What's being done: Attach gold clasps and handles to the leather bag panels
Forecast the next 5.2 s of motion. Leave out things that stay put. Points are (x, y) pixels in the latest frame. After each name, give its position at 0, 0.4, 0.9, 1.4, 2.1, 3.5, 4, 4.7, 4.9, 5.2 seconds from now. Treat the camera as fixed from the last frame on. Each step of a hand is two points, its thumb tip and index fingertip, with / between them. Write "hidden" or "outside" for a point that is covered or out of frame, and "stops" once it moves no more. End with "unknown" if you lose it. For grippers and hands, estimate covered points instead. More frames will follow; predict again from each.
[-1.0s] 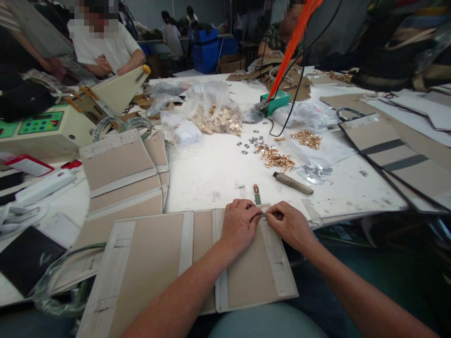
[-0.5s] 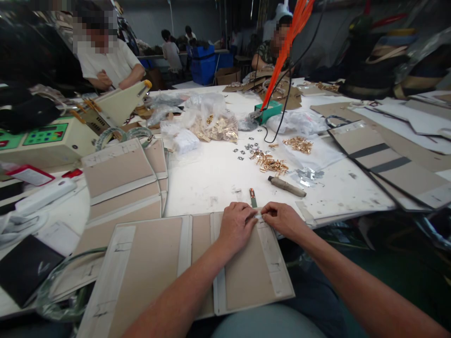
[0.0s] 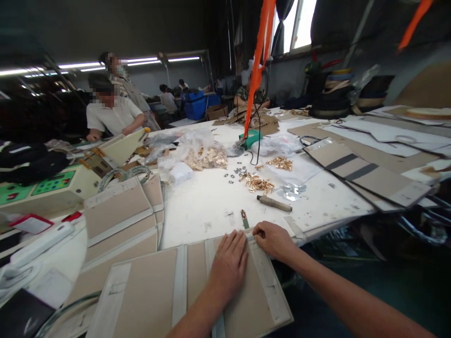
beige bag panel with ring handles: (189, 296) (185, 279) (188, 290) (188, 278) (189, 275) (195, 296) (191, 306) (194, 302) (193, 295) (190, 288)
small rectangular silver backing plate: (249, 236) (250, 234) (251, 240) (251, 240) (251, 240) (251, 240) (251, 240) (251, 249) (250, 248) (250, 244)
left hand: (244, 253)/(249, 236) (242, 251)/(249, 238) (242, 254)/(249, 239) (242, 253)/(248, 238) (242, 252)/(249, 237) (191, 199)/(194, 201) (245, 250)/(248, 237) (250, 259)/(252, 249) (253, 265)/(251, 245) (249, 261)/(251, 245)
right hand: (259, 235)/(255, 237) (258, 235)/(254, 237) (270, 206)/(271, 203) (282, 196)/(282, 196) (298, 191)/(295, 194) (264, 178)/(263, 182) (267, 220)/(265, 217) (255, 246)/(254, 246) (255, 247)/(254, 248) (255, 242)/(255, 246)

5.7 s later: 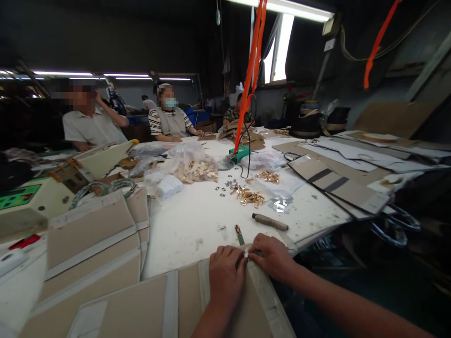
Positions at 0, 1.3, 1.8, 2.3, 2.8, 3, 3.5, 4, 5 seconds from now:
beige bag panel with ring handles: (182, 312) outside outside outside outside outside outside stops
tape-wrapped metal hand tool: (271, 223) (266, 237) (261, 241) (249, 241) (234, 249) (234, 248) (249, 244) (257, 242) (269, 272)
left hand: (243, 258)/(245, 258) (248, 261)/(247, 259) (249, 261)/(247, 260) (245, 263)/(247, 260) (240, 267)/(245, 263) (240, 269)/(245, 267) (242, 267)/(245, 262) (244, 263)/(246, 258) outside/(263, 299)
right hand: (251, 254)/(251, 257) (267, 220)/(267, 221) (259, 222)/(264, 234) (238, 232)/(248, 245) (222, 250)/(234, 259) (223, 248)/(237, 257) (240, 234)/(249, 245) (246, 252)/(259, 258) (260, 279)/(261, 275)

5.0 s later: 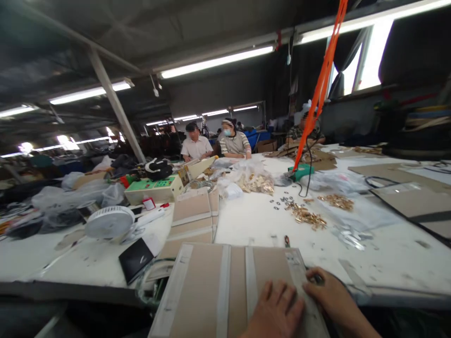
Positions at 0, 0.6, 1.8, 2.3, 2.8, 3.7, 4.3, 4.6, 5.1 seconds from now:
beige bag panel with ring handles: (234, 293) (237, 275) (236, 271) (235, 254) (238, 277) (238, 274) stops
tape-wrapped metal hand tool: (317, 280) (320, 286) hidden hidden (312, 249) (313, 265) (314, 276) (324, 267) (313, 262)
small oval metal washer: hidden hidden hidden (268, 198) (279, 231) (300, 279) (301, 283) (303, 286) (303, 286)
left hand: outside/(308, 304) outside/(308, 300) (293, 310)/(302, 297) (278, 267)/(299, 259) (293, 321)/(305, 296) outside/(307, 286) outside/(306, 287) outside/(306, 291) outside/(306, 289)
right hand: (305, 279)/(307, 278) (310, 291)/(309, 283) (285, 213)/(283, 212) (273, 204)/(272, 206) (279, 230)/(276, 228) (303, 280)/(300, 279) (305, 280)/(302, 280) (313, 237)/(324, 255) (322, 239)/(327, 256)

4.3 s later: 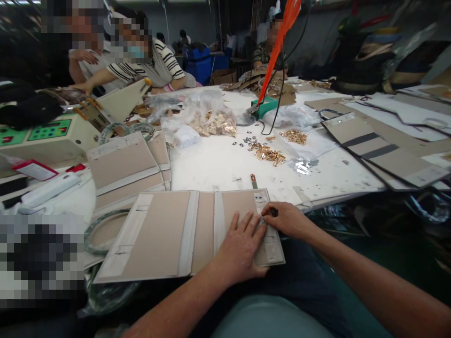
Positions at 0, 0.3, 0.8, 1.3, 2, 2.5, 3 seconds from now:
tape-wrapped metal hand tool: (274, 213) (292, 210) (279, 205) (266, 215) (256, 211) (262, 211) (344, 299)
left hand: (269, 271)/(268, 225) (268, 270)/(267, 227) (269, 268)/(267, 226) (269, 272)/(266, 228) (267, 273)/(265, 228) (266, 271)/(265, 228) (251, 251)/(262, 228)
right hand: (266, 218)/(264, 218) (284, 183)/(292, 197) (292, 181)/(293, 197) (264, 188)/(274, 207) (245, 193)/(259, 212) (262, 191)/(269, 209) (333, 244)/(337, 272)

